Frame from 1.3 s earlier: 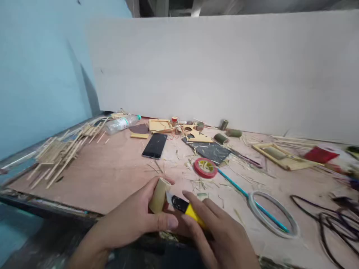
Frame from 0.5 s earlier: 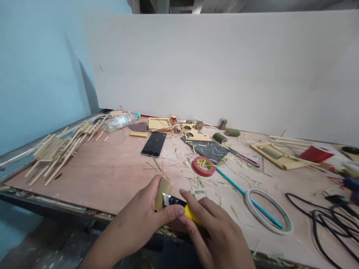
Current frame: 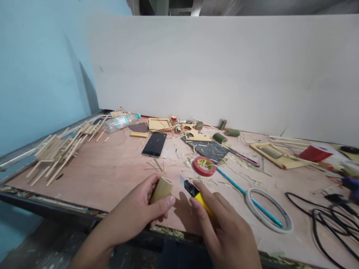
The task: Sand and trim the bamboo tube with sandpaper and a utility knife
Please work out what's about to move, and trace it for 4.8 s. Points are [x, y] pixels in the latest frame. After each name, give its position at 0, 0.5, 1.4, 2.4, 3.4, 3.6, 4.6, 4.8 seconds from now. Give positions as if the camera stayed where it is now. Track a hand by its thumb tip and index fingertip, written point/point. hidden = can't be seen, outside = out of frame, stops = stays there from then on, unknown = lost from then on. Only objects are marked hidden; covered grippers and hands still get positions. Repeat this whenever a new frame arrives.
yellow utility knife: [201, 201] [189, 214] [199, 202] [187, 218] [198, 203] [197, 206] [198, 201] [195, 205]
left hand: [176, 195]/[169, 193] [186, 217]/[178, 198] [172, 188]/[173, 199] [187, 216]/[175, 198] [177, 204]/[175, 191] [176, 201]/[172, 198] [176, 192]/[171, 181] [177, 196]/[173, 182]
right hand: [196, 201]/[192, 182] [187, 216]/[178, 193] [193, 204]/[191, 183] [184, 221]/[176, 198] [193, 205]/[191, 183] [193, 209]/[190, 186] [193, 201]/[192, 182] [191, 208]/[189, 186]

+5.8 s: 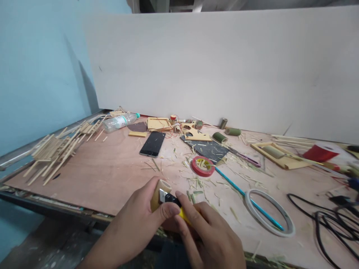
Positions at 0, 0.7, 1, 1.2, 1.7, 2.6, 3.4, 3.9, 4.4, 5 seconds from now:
tan shaved bamboo tube: [159, 194] [156, 189] [154, 191] [155, 194] [158, 193] [154, 194] [161, 203] [155, 199] [156, 193] [174, 150]
yellow utility knife: [183, 214] [189, 205] [187, 207] [183, 211] [182, 214] [186, 213] [188, 214] [189, 202] [192, 190] [201, 188]
left hand: [177, 201]/[170, 192] [170, 195]/[169, 190] [169, 199]/[168, 178] [173, 209]/[168, 175] [176, 202]/[172, 192] [171, 205]/[173, 186] [180, 215]/[165, 210] [171, 197]/[163, 191] [164, 193]/[161, 176] [185, 152]/[183, 145]
right hand: [182, 218]/[177, 194] [185, 207]/[185, 185] [185, 211]/[182, 187] [181, 217]/[177, 192] [180, 216]/[177, 193] [185, 218]/[180, 193] [187, 215]/[184, 188] [186, 206]/[186, 182] [191, 196]/[181, 174] [213, 160]/[211, 156]

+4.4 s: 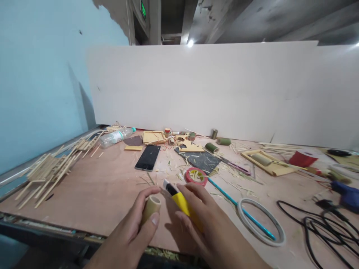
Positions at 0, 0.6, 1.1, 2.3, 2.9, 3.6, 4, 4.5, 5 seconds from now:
tan shaved bamboo tube: [151, 209] [168, 164] [166, 159] [168, 165] [167, 163] [170, 165] [170, 165] [169, 165] [165, 160]
black sandpaper sheet: [200, 160] [200, 160] [200, 157] [206, 138] [205, 142] [192, 158] [186, 152] [181, 147] [181, 147]
thin red tape roll: [196, 176] [196, 176] [196, 176] [196, 176] [196, 176] [196, 176] [196, 176] [187, 166] [212, 157]
left hand: [158, 208]/[156, 191] [177, 166]/[176, 158] [175, 162]/[173, 154] [176, 169]/[176, 160] [176, 166]/[176, 156] [178, 169]/[177, 158] [179, 168]/[179, 159] [178, 169]/[178, 159] [173, 162]/[172, 153]
right hand: [184, 210]/[175, 187] [206, 171]/[204, 168] [210, 173]/[203, 167] [233, 138]/[233, 143] [230, 144]/[227, 144] [206, 178]/[216, 190] [203, 178]/[194, 166] [188, 171]/[195, 165] [208, 161]/[216, 155]

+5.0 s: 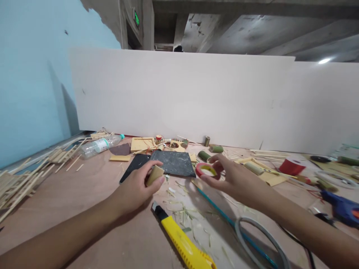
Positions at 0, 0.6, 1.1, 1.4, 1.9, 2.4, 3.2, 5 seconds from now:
tan shaved bamboo tube: [154, 176] [148, 167] [145, 161] [144, 161] [149, 166] [146, 165] [159, 180] [193, 184]
black sandpaper sheet: [173, 163] [173, 159] [181, 150] [189, 144] [196, 148] [201, 161] [194, 186] [181, 186]
thin red tape roll: [206, 170] [216, 177] [222, 180] stops
left hand: [163, 178]/[163, 166] [157, 167]/[156, 158] [154, 162]/[153, 154] [154, 161]/[152, 152] [159, 169]/[159, 160] [157, 166]/[157, 160] [168, 185]/[167, 170] unknown
right hand: [202, 175]/[210, 168] [191, 167]/[195, 169] [197, 135]/[197, 138] [206, 132]/[204, 133] [215, 143]/[216, 146] [220, 148]/[222, 153] [215, 183]/[225, 188] [193, 192]/[192, 177]

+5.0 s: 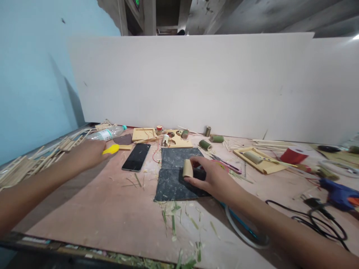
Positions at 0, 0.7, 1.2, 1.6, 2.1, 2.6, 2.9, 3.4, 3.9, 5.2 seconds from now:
tan shaved bamboo tube: [188, 170] [189, 167] [174, 168] [171, 177] [171, 185] [184, 158] [178, 169] [187, 159] [167, 189] [183, 161]
right hand: [187, 177]/[188, 164] [187, 176]/[190, 162] [172, 176]/[170, 163] [167, 187]/[163, 173] [172, 180]/[169, 172] [177, 168]/[177, 165] [176, 173]/[175, 170] [179, 166]/[179, 163] [170, 186]/[167, 180] [178, 169]/[177, 167]

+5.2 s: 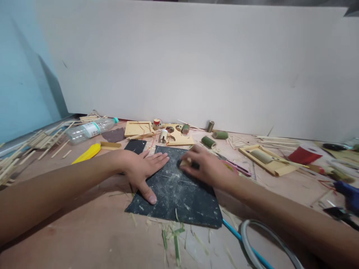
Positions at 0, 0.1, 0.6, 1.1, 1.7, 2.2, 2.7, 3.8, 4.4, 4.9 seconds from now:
tan shaved bamboo tube: [186, 162] [170, 198] [174, 176] [174, 172] [172, 173] [177, 167] [179, 166] [167, 194] stops
right hand: [180, 173]/[178, 169] [175, 189]/[172, 182] [170, 192]/[165, 169] [175, 181]/[166, 164] [173, 177]/[171, 169] [175, 178]/[172, 166] [175, 177]/[172, 167] [176, 210]/[159, 192] stops

